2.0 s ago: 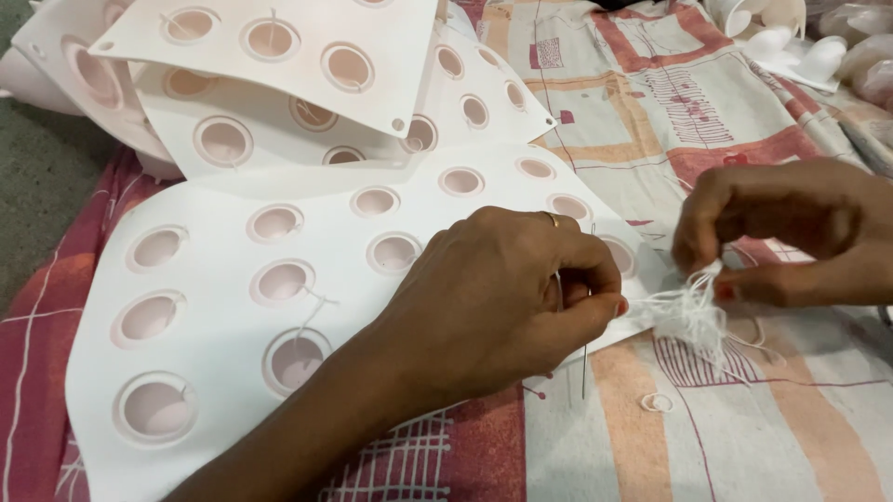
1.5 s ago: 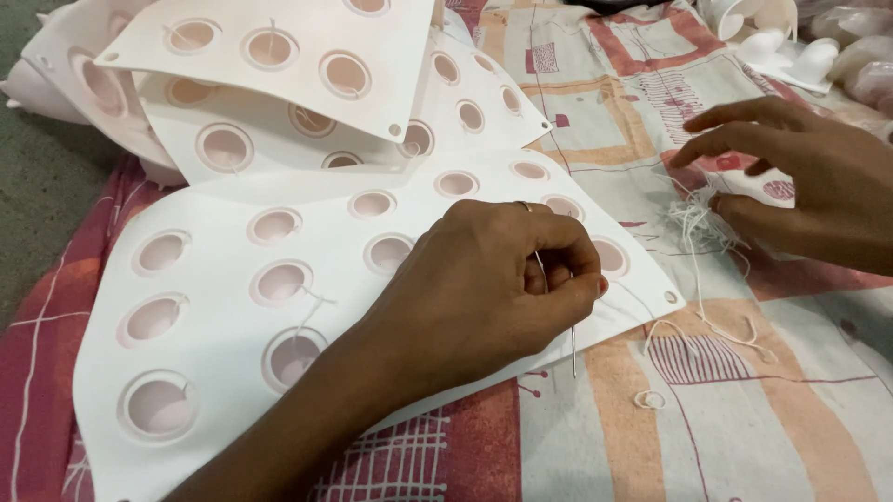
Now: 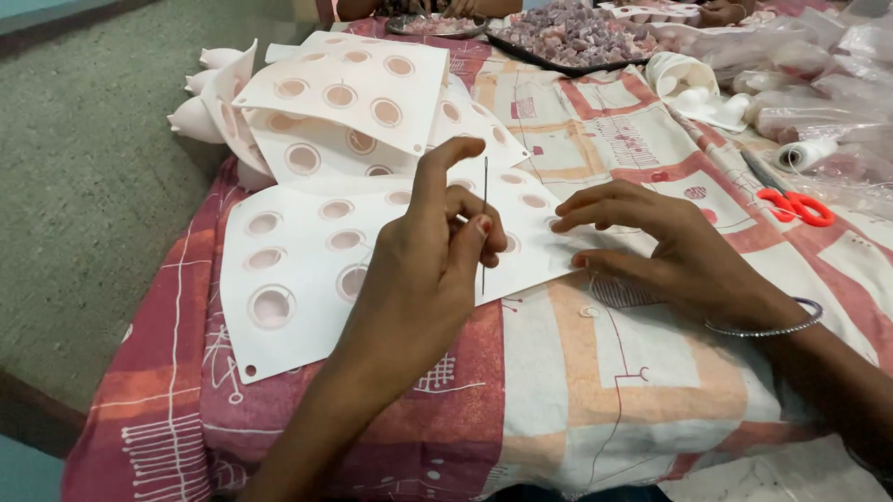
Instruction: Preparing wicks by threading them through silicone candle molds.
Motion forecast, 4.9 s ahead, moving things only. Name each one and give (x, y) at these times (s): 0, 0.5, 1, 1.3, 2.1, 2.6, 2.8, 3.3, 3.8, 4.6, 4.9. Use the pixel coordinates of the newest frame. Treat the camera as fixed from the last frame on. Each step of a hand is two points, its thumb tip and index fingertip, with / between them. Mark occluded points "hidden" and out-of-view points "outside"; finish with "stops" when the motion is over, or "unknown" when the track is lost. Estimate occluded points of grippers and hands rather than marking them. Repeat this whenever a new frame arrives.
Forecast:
long metal needle: (484, 224) (498, 266) (493, 269) (493, 272) (498, 269) (511, 253) (515, 255) (517, 260) (518, 265) (521, 266) (525, 270)
left hand: (480, 221)/(478, 149) (474, 282)/(482, 265) (479, 283)/(483, 272) (478, 284)/(480, 270) (484, 279)/(488, 269) (498, 260)/(500, 252) (500, 263)/(504, 257) (501, 266)/(505, 264) (504, 271)/(506, 268) (501, 272)/(508, 265) (503, 277)/(512, 272)
right hand: (580, 270)/(558, 229) (551, 275)/(546, 258) (569, 263)/(551, 241) (573, 268)/(567, 272) (558, 260)/(548, 273) (558, 263)/(554, 243) (560, 262)/(556, 247) (555, 263)/(552, 246) (557, 267)/(555, 248) (561, 265)/(548, 258) (566, 257)/(556, 271)

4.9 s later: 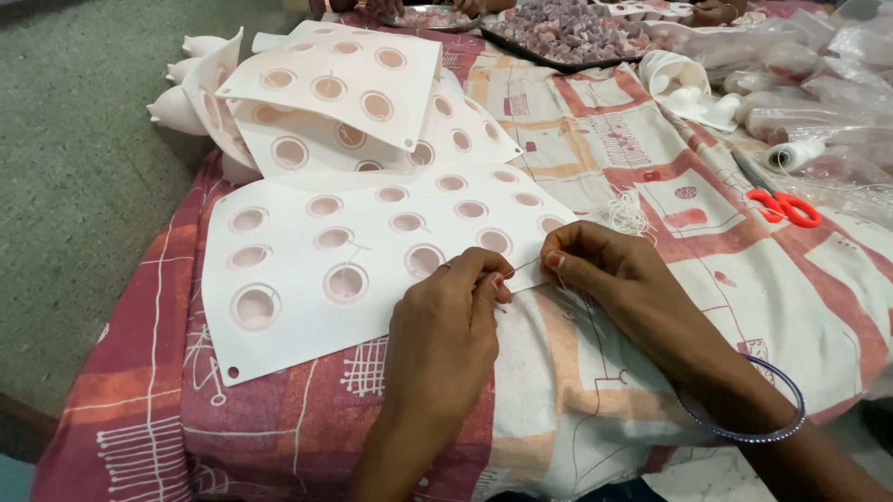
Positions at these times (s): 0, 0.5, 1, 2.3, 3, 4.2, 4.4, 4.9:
short white wick string: (543, 257) (552, 252) (548, 256) (539, 270) (540, 271) (536, 277) (532, 276) (549, 278)
right hand: (554, 258)/(545, 272) (567, 256)/(559, 270) (565, 252)/(558, 278) (554, 273)/(544, 276) (555, 274)/(544, 276) (550, 280)/(540, 276) (552, 273)/(542, 273) (550, 286)/(538, 269)

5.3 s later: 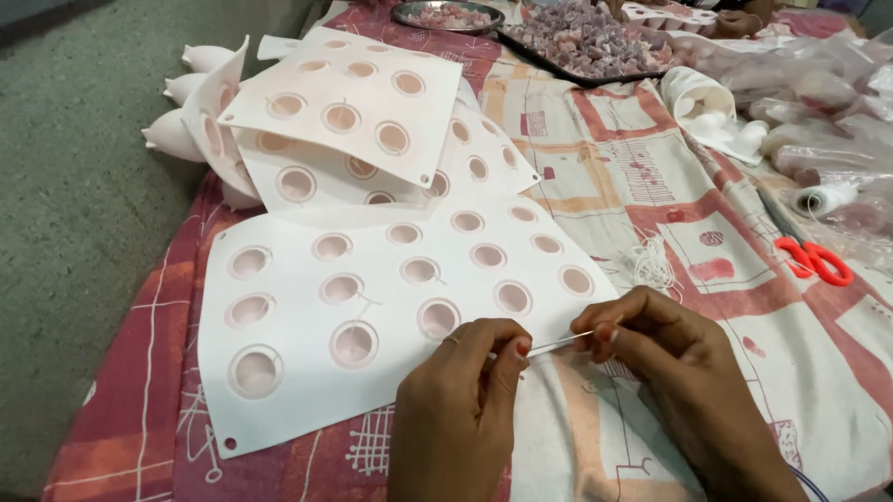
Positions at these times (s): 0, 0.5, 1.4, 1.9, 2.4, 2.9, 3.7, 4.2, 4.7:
long metal needle: (551, 344) (658, 308) (642, 311) (590, 326) (571, 298) (531, 264) (508, 273) (508, 278) (498, 258)
white silicone candle mold: (420, 271) (420, 271) (405, 252) (403, 247) (396, 241) (389, 242) (386, 260) (413, 265) (403, 279)
short white wick string: (603, 335) (696, 343) (710, 325) hidden hidden hidden (543, 323) (538, 326) (532, 288)
left hand: (521, 345)/(515, 342) (501, 324)/(494, 306) (473, 245)/(475, 226) (460, 223)/(461, 224) (462, 228)/(465, 220) (462, 236)/(467, 217) (472, 255)/(474, 229) (448, 245)/(423, 208) (482, 257)/(459, 217)
right hand: (610, 333)/(602, 338) (715, 307)/(712, 304) (712, 313)/(699, 313) (657, 346)/(641, 335) (631, 313)/(624, 310) (571, 284)/(566, 270) (534, 278)/(517, 282) (527, 282)/(513, 283) (546, 300)/(555, 260)

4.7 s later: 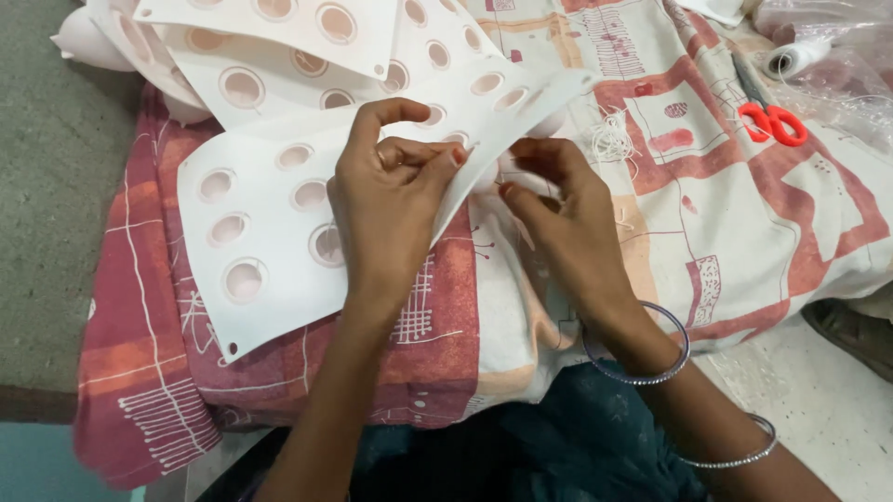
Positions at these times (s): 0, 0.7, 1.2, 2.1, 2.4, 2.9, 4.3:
long metal needle: (467, 151) (452, 149) (481, 152) (531, 158) (538, 172) stops
white silicone candle mold: (377, 181) (365, 190) (366, 197) (371, 177) stops
short white wick string: (502, 179) hidden hidden (466, 194) stops
left hand: (451, 151)/(424, 110) (459, 152)/(448, 128) (495, 198)/(476, 148) (481, 214)/(477, 164) (462, 194)/(465, 179) (441, 203)/(451, 203) (464, 184)/(454, 180)
right hand: (516, 189)/(525, 149) (471, 188)/(465, 153) (484, 183)/(478, 167) (556, 138)/(548, 141) (560, 153)/(551, 153) (551, 159)/(544, 158) (550, 159)/(543, 154)

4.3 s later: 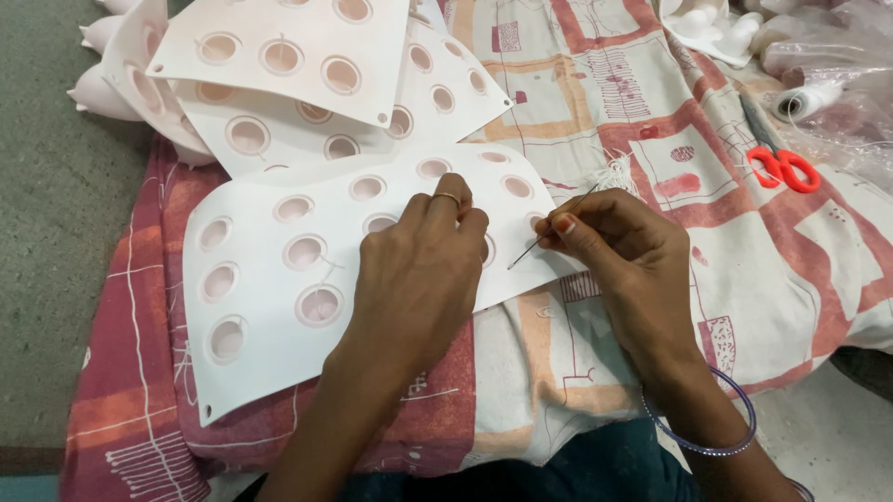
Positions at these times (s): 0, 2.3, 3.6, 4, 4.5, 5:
long metal needle: (546, 233) hidden (633, 183) (568, 165) (514, 138) (445, 104)
left hand: (474, 246)/(465, 242) (310, 199)/(323, 157) (396, 181)/(388, 136) (466, 190)/(484, 158) (511, 115)/(532, 88) (444, 73)/(451, 79)

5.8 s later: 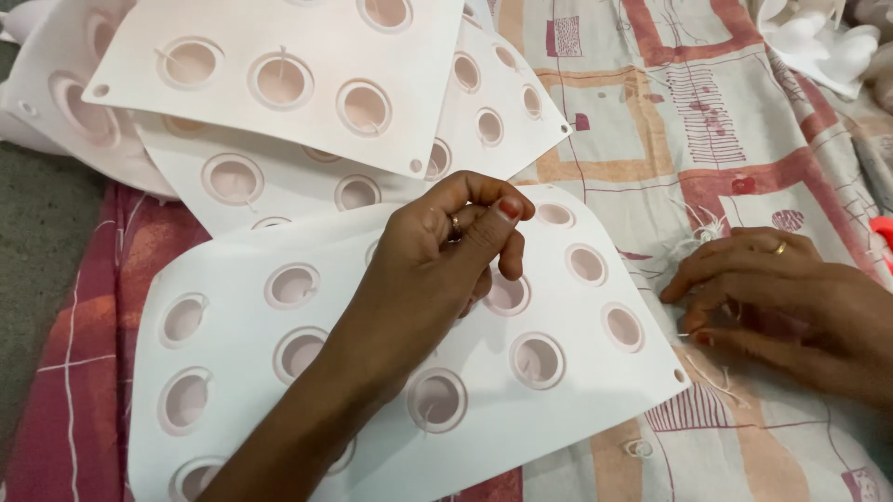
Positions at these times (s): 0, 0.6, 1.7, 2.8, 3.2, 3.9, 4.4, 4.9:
long metal needle: (500, 209) (531, 241) hidden (554, 257) (553, 259) (552, 264) (555, 265) (565, 248)
short white wick string: (712, 371) (571, 243) (552, 250) (561, 258) (560, 256) (558, 253) (569, 262) (622, 228)
left hand: (515, 204)/(529, 220) (517, 248)/(535, 241) (534, 257)/(534, 256) (537, 270)/(528, 274) (537, 273)/(528, 277) (538, 275)/(529, 282) (539, 277)/(530, 284) (575, 292)/(537, 233)
right hand: (718, 346)/(701, 328) (600, 248)/(576, 226) (571, 254)/(556, 256) (576, 261)/(563, 260) (578, 270)/(562, 260) (582, 261)/(563, 235) (582, 252)/(568, 258) (624, 240)/(613, 230)

